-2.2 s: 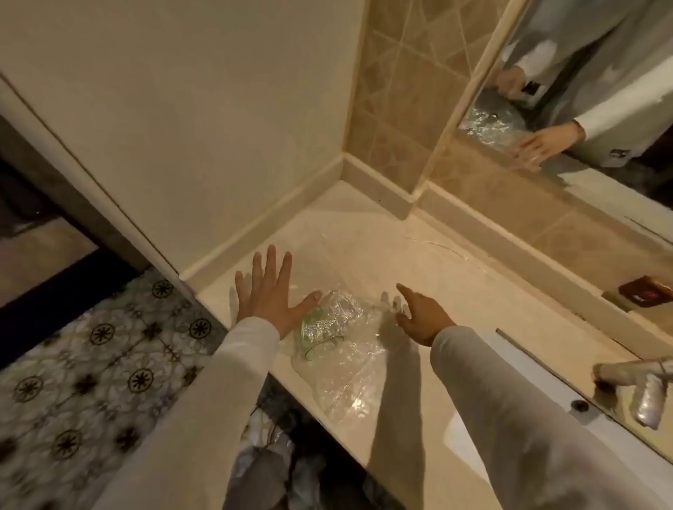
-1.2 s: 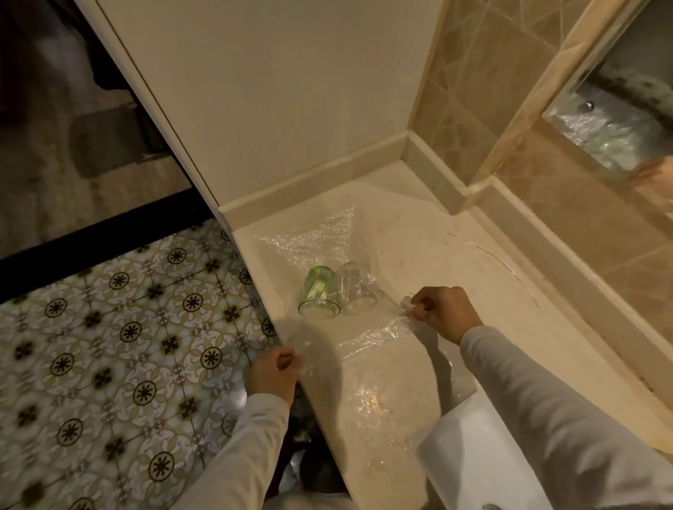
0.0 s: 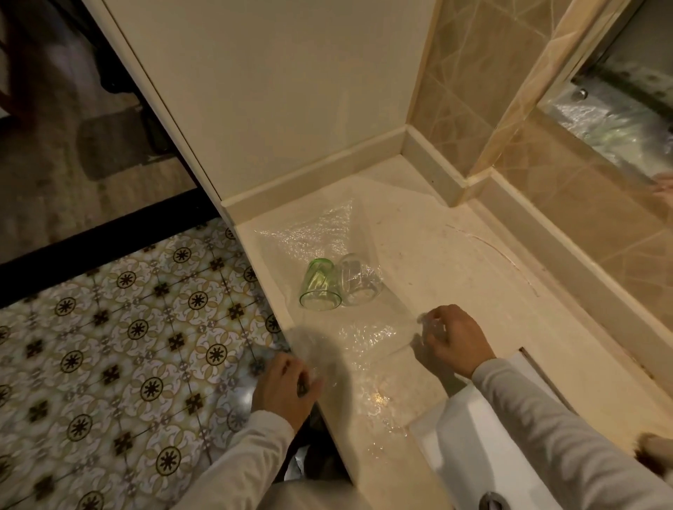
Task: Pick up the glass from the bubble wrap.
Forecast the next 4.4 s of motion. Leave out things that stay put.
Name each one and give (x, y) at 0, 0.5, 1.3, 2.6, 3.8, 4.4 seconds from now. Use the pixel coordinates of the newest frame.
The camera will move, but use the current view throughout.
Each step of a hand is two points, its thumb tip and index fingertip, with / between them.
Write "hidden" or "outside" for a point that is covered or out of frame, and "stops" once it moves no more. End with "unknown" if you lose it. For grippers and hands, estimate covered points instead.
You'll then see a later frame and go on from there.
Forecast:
green drinking glass: (321, 284) (321, 284) (321, 284) (321, 284) (321, 284) (332, 295)
clear drinking glass: (356, 280) (356, 280) (356, 280) (356, 280) (363, 267) (365, 285)
clear bubble wrap bag: (334, 292) (334, 289) (327, 275) (325, 261) (324, 264) (340, 280)
left hand: (322, 388)/(305, 387) (309, 378)/(309, 362) (294, 316)/(293, 314) (301, 227)/(296, 229) (343, 257)/(357, 249) (354, 261)/(353, 269)
right hand: (427, 334)/(429, 325) (398, 325)/(402, 352) (372, 304)/(363, 294) (403, 295)/(399, 297) (378, 353)/(382, 343) (417, 350)/(424, 343)

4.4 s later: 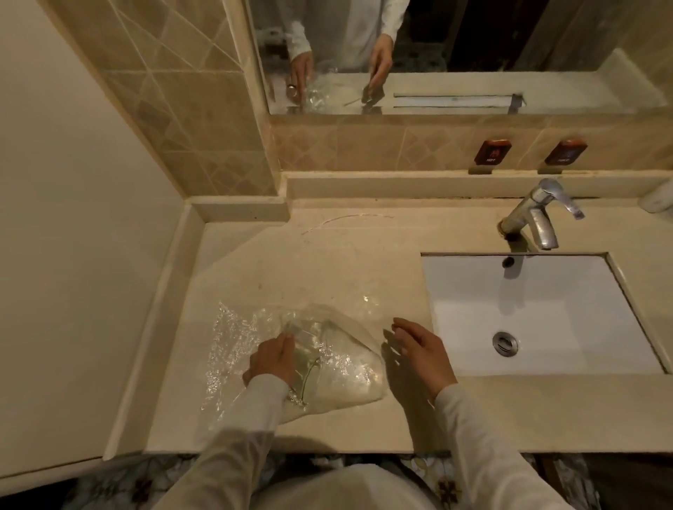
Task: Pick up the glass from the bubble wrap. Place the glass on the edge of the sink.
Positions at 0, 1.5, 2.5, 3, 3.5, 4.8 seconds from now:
green drinking glass: (302, 376) hidden (279, 362) stops
clear drinking glass: (308, 336) (337, 341) (363, 348) (367, 347) (400, 311) (401, 238)
clear bubble wrap bag: (297, 361) (285, 356) (293, 356) (292, 357) (283, 350) (283, 350)
left hand: (287, 336)/(289, 340) (309, 328)/(312, 333) (344, 347)/(340, 329) (363, 343)/(343, 328) (367, 302)/(375, 307) (386, 226)/(387, 226)
right hand: (398, 333)/(394, 323) (424, 334)/(418, 322) (406, 341)/(404, 329) (384, 347)/(377, 345) (421, 303)/(416, 299) (400, 244)/(400, 239)

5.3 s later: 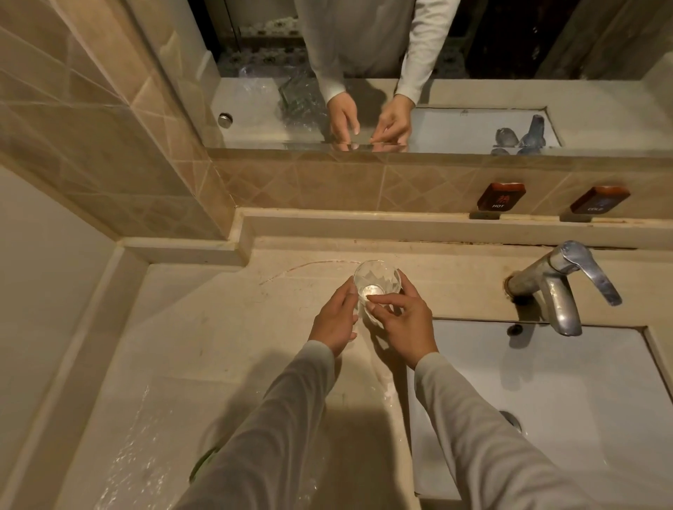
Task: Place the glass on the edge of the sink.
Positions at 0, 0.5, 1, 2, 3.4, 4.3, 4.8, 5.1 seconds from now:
green drinking glass: (205, 464) (205, 464) (205, 464) (228, 476) (274, 457) (303, 461) (318, 438) (317, 459)
clear bubble wrap bag: (200, 447) (200, 447) (200, 447) (217, 470) (226, 456) (230, 455) (237, 451) (230, 453)
left hand: (352, 283)/(356, 276) (350, 296)/(347, 284) (275, 354)/(282, 342) (199, 500)/(197, 463) outside/(235, 449) (254, 498)/(263, 441) (275, 498)/(282, 435) outside/(292, 439)
right hand: (369, 306)/(368, 297) (375, 304)/(366, 285) (362, 350)/(356, 324) outside/(338, 502) outside/(368, 501) (346, 505)/(355, 472) (349, 475)/(351, 454) (335, 468)/(331, 457)

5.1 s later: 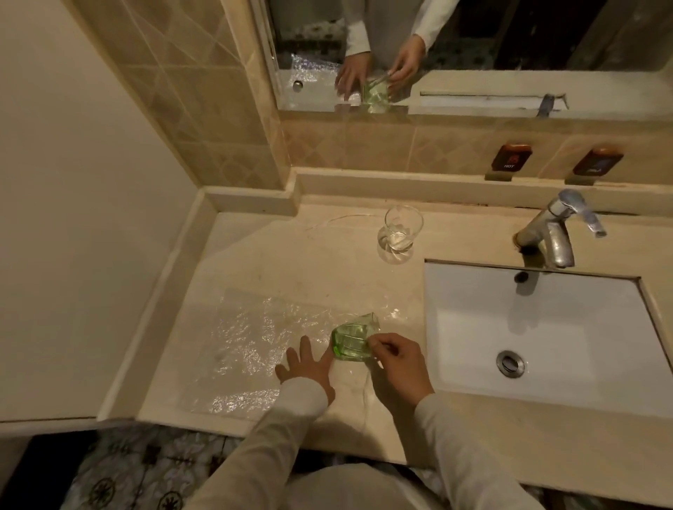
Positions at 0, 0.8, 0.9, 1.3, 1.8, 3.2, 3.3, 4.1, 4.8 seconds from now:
green drinking glass: (354, 340) (351, 271) (346, 262) (343, 236) (349, 221) stops
clear bubble wrap bag: (279, 358) (291, 369) (291, 369) (291, 369) (291, 369) (291, 369) (291, 369) (293, 371) (240, 320)
left hand: (323, 387)/(331, 340) (310, 251)/(326, 249) (305, 240)/(323, 239) (312, 230)/(326, 230) (321, 210)/(333, 217) (324, 288)/(326, 277) (322, 300)/(323, 283) (289, 303)/(284, 309) (184, 276)/(184, 276)
right hand: (368, 343)/(365, 339) (343, 272)/(347, 267) (334, 263)/(339, 258) (326, 244)/(330, 238) (333, 229)/(335, 216) (338, 245)/(356, 226) (339, 255)/(358, 238) (351, 311)/(364, 300) (279, 296)/(286, 307)

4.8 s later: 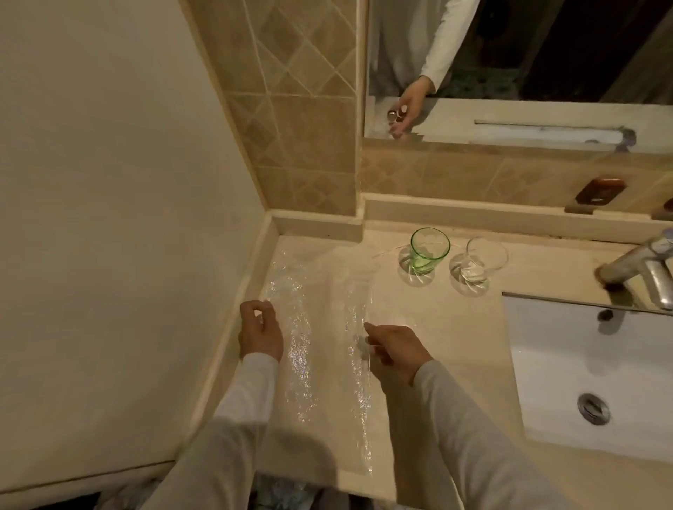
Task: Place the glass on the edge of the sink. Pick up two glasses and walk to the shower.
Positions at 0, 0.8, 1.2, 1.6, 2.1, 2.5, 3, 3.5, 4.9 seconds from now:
green drinking glass: (427, 251) (427, 251) (427, 251) (427, 251) (427, 251) (426, 248) (423, 221) (430, 229) hidden
clear drinking glass: (482, 261) (482, 261) (482, 261) (482, 261) (482, 261) (481, 258) (487, 232) (526, 245) hidden
clear bubble wrap bag: (316, 352) (314, 335) (310, 325) (310, 325) (310, 325) (310, 325) (310, 325) (310, 325) hidden
left hand: (266, 306)/(270, 306) (331, 349)/(307, 310) (332, 342)/(309, 315) (401, 283)/(371, 252) (442, 273)/(411, 237) (449, 265)/(424, 238) (451, 228)/(421, 206) (451, 238)/(434, 213) unknown
right hand: (363, 330)/(373, 342) (334, 332)/(351, 292) (339, 333)/(357, 291) (444, 274)/(470, 249) (461, 282)/(512, 248) (463, 272)/(491, 251) (470, 242)/(493, 226) (509, 252)/(527, 234) unknown

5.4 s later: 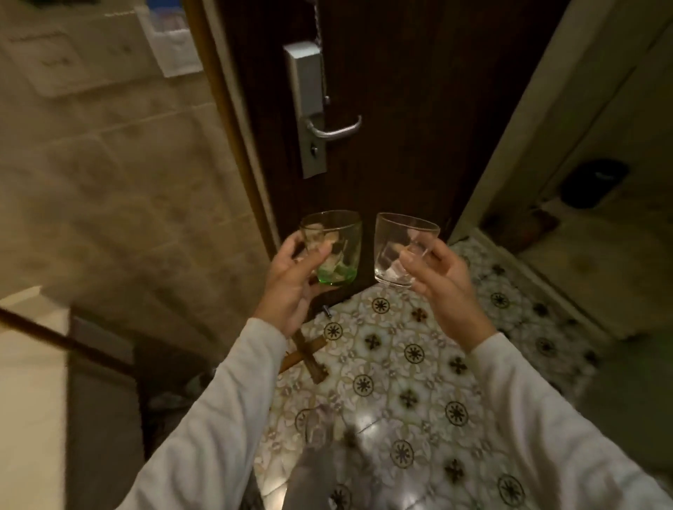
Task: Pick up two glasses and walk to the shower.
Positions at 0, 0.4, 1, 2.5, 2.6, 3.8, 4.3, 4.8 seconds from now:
green drinking glass: (332, 247) (425, 167) (560, 122) outside outside outside outside outside
clear drinking glass: (403, 250) (482, 185) (613, 151) outside outside outside outside outside
left hand: (332, 245)/(322, 232) (421, 160)/(419, 159) (563, 110)/(560, 117) outside outside outside outside outside
right hand: (400, 254)/(404, 232) (485, 185)/(492, 179) (622, 143)/(628, 153) outside outside outside outside outside

